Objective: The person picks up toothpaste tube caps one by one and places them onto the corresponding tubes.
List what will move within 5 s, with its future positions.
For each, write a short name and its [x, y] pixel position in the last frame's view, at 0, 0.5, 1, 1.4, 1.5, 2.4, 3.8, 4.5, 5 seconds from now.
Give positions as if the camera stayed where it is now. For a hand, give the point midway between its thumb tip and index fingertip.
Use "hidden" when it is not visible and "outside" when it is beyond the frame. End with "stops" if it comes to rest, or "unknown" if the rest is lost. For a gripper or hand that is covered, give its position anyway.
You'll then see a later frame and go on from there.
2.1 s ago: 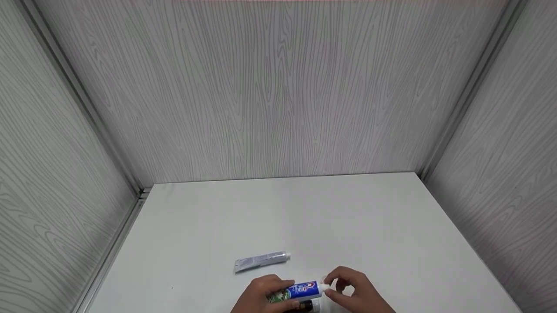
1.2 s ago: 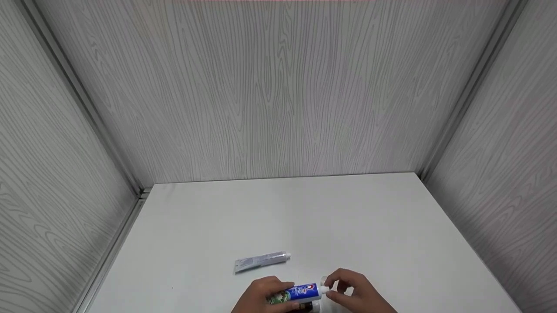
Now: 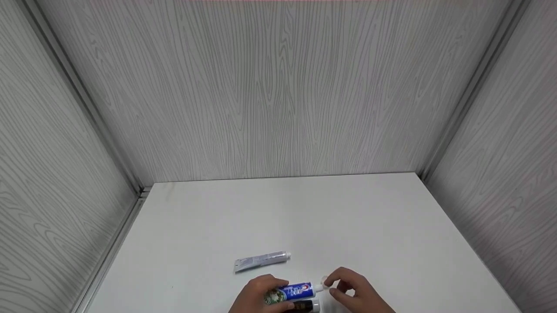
blue and green toothpaste tube: [287, 292] [283, 293] [279, 293] [273, 294] [273, 293] [271, 290] stops
small white toothpaste cap: [319, 288] [316, 289] [311, 290] [306, 293] [306, 293] [304, 290] stops
left hand: [288, 289] [285, 288] [281, 291] [277, 291] [277, 291] [275, 287] [270, 263] [268, 254] [269, 254]

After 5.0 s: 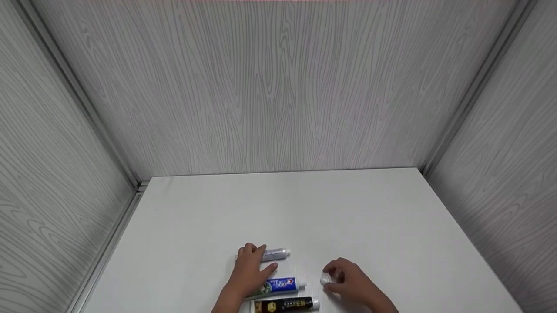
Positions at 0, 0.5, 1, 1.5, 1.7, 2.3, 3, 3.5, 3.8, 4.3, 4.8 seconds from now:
pale lavender toothpaste tube: [265, 256] [265, 258] [265, 259] [265, 256] [265, 256] [271, 264] [282, 279] [287, 285] [291, 287] [292, 289] [294, 290]
left hand: [269, 250] [266, 254] [264, 255] [263, 252] [265, 251] [271, 259] [283, 274] [289, 278] [292, 280] [293, 282] [295, 283]
right hand: [319, 275] [319, 275] [322, 274] [324, 271] [326, 270] [331, 274] [325, 272] [318, 274] [316, 277] stops

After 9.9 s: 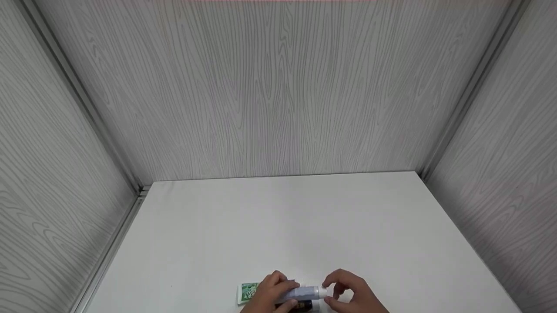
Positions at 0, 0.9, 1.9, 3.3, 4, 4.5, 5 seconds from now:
pale lavender toothpaste tube: [294, 294] [294, 294] [295, 295] [295, 294] [293, 293] [282, 280] [269, 272]
wide white toothpaste cap: [323, 292] [322, 292] [323, 293] [322, 291] [321, 289] [309, 276] [294, 267]
left hand: [296, 287] [295, 287] [297, 289] [295, 288] [294, 284] [284, 274] [270, 268]

